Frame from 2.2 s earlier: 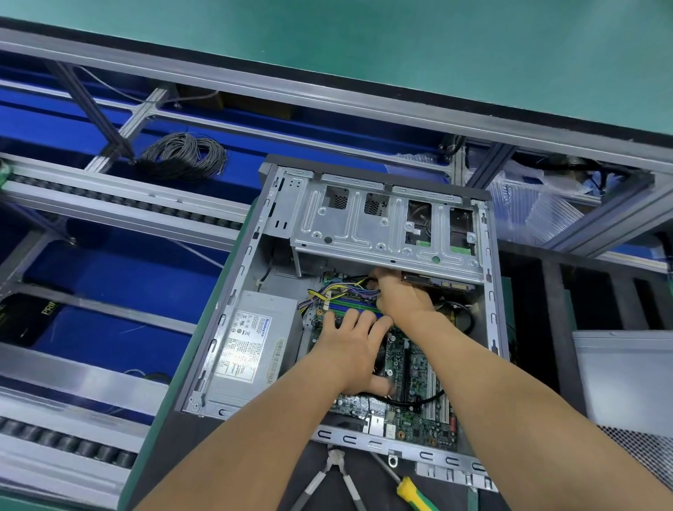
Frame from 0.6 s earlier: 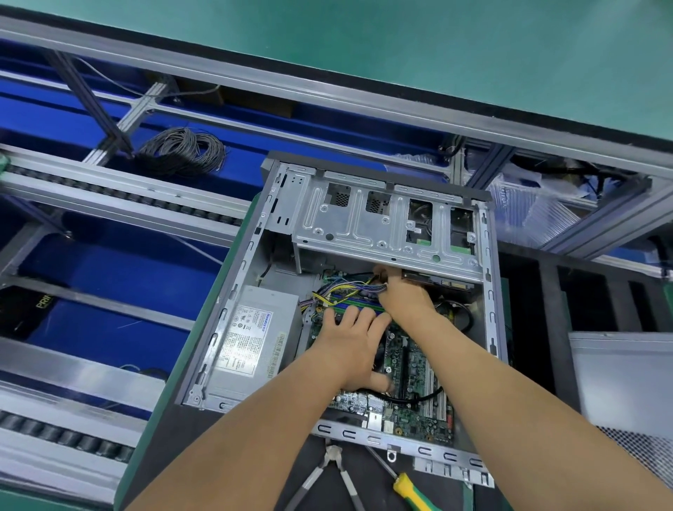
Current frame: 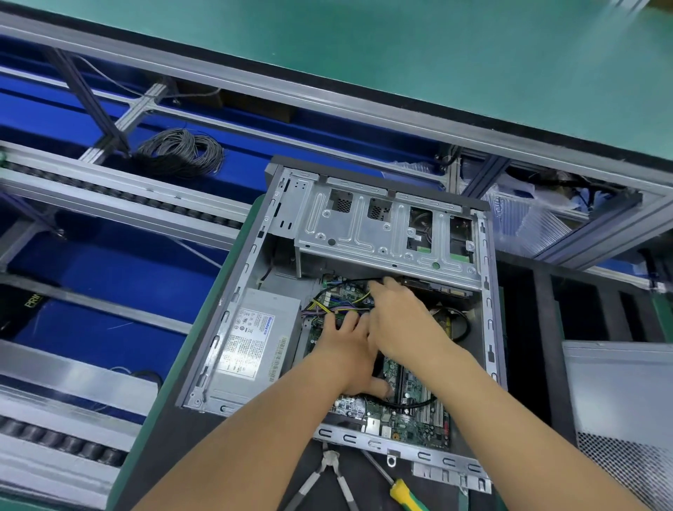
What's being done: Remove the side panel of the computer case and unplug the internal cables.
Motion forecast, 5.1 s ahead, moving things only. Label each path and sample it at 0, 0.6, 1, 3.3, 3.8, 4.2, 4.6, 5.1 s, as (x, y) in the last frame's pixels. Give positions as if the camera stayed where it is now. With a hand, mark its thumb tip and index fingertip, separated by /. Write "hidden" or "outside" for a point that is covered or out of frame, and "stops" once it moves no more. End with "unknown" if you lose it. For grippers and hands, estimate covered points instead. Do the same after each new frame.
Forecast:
bundle of multicolored power cables: (339, 299) (319, 306) (318, 307) hidden (304, 322) (316, 306) stops
right hand: (380, 309)/(368, 290) (327, 284)/(330, 282) (338, 284)/(333, 283) unknown

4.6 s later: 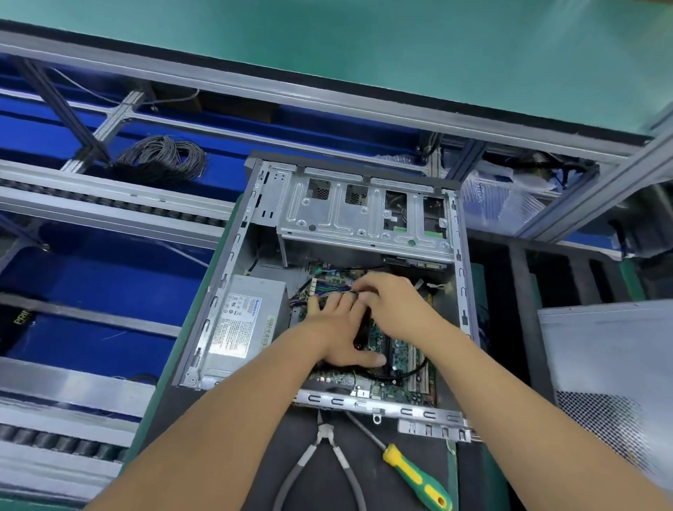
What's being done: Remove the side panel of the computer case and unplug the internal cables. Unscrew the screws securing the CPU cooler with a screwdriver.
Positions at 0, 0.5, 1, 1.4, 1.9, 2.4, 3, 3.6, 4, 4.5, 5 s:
green and yellow screwdriver: (394, 457) (394, 457) (394, 457) (394, 455) (462, 498) (432, 310) (420, 306) (405, 299) (393, 301) (389, 282) (395, 298)
left hand: (380, 356)/(363, 295) (365, 365)/(370, 293) (361, 356)/(366, 300) (362, 354)/(369, 297) (376, 358)/(368, 301) (377, 344)/(378, 300) (375, 342)/(377, 306) (376, 343)/(377, 303) stops
right hand: (362, 291)/(352, 284) (380, 325)/(370, 291) (430, 342)/(423, 340) outside/(415, 483) outside/(523, 510) (467, 296)/(476, 295) (447, 290)/(458, 288) (410, 277)/(431, 273) (365, 277)/(423, 268) (370, 300)/(382, 276) (370, 285)/(410, 263)

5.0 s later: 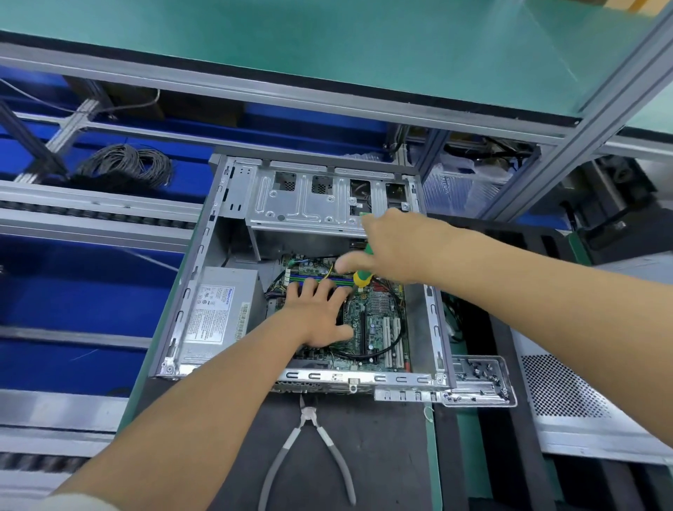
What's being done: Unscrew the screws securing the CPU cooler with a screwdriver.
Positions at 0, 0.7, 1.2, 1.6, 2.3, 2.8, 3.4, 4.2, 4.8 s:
green and yellow screwdriver: (363, 277) (350, 276) (357, 274) (355, 278) (366, 278) (367, 274) (363, 277) (377, 259) (369, 280)
left hand: (350, 325)/(347, 285) (351, 325)/(341, 280) (351, 325)/(341, 278) (350, 325)/(342, 280) (350, 325)/(343, 278) (351, 324)/(346, 279) (350, 324)/(346, 279) (359, 326)/(343, 276) (340, 334)/(333, 275)
right hand: (336, 262)/(373, 241) (348, 271)/(337, 255) (347, 274)/(353, 247) (353, 275)/(344, 255) (345, 248)/(375, 258) (350, 253)/(359, 241) (363, 253)/(365, 241) (353, 268)/(370, 242) (349, 260)/(385, 247)

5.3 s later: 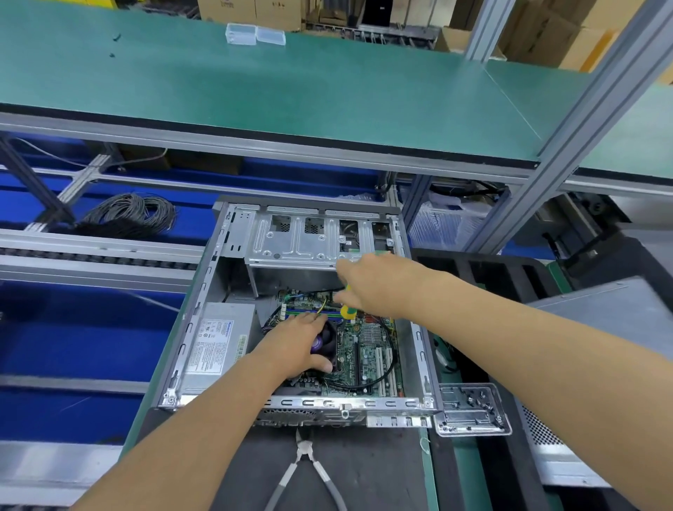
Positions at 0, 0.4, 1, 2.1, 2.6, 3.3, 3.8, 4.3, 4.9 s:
right hand: (334, 294)/(351, 277) (325, 291)/(354, 275) (338, 303)/(344, 279) (330, 291)/(348, 274) (342, 296)/(346, 280) (326, 307)/(359, 277) (336, 290)/(349, 275) (338, 293)/(359, 279) (346, 304)/(342, 283)

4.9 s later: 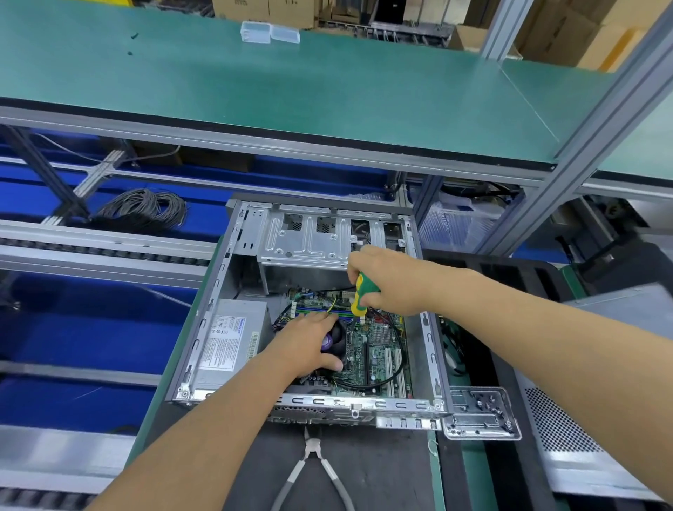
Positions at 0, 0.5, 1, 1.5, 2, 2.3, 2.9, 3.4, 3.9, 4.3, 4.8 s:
left hand: (344, 364)/(336, 308) (344, 364)/(336, 309) (344, 364)/(337, 308) (344, 364)/(336, 310) (344, 364)/(336, 309) (344, 365)/(337, 309) (344, 364)/(336, 308) (344, 365)/(336, 309) (344, 364)/(336, 310) (343, 364)/(339, 323) (343, 365)/(337, 314)
right hand: (358, 305)/(354, 283) (353, 309)/(348, 287) (343, 308)/(356, 277) (345, 302)/(372, 272) (356, 291)/(379, 274) (351, 315)/(365, 279) (359, 292)/(370, 280) (363, 302)/(357, 285) (356, 313)/(354, 286) (342, 331)/(358, 310) (331, 294)/(362, 271)

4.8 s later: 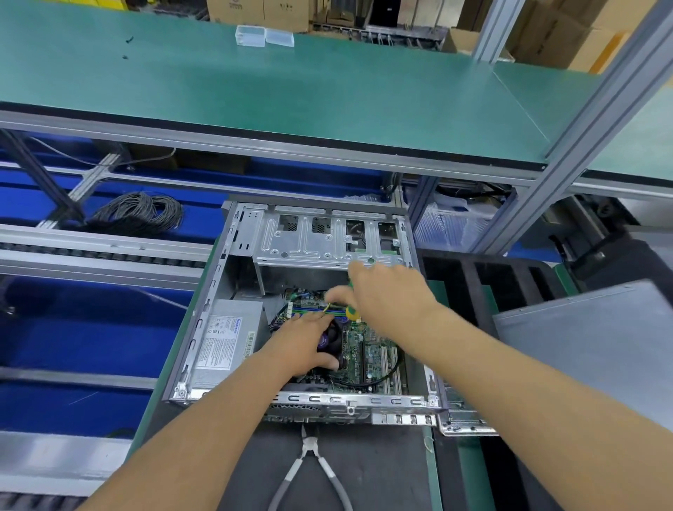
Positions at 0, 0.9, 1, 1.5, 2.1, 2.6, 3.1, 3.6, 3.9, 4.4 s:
green and yellow screwdriver: (353, 313) (364, 306) (361, 305) (353, 307) (387, 332) (376, 334) (353, 337) (355, 341) (361, 339) (362, 339)
left hand: (339, 364)/(333, 314) (341, 362)/(332, 307) (340, 362)/(332, 307) (340, 363)/(331, 309) (338, 359)/(352, 337) (337, 359)/(351, 346) (338, 361)/(345, 343) (339, 363)/(343, 315) stops
right hand: (326, 292)/(356, 270) (348, 298)/(372, 274) (345, 289)/(366, 275) (341, 298)/(353, 275) (402, 323)/(414, 314) (377, 330)/(398, 309) (342, 333)/(346, 315) (347, 327)/(345, 309) (346, 325)/(369, 300) (352, 331)/(371, 299)

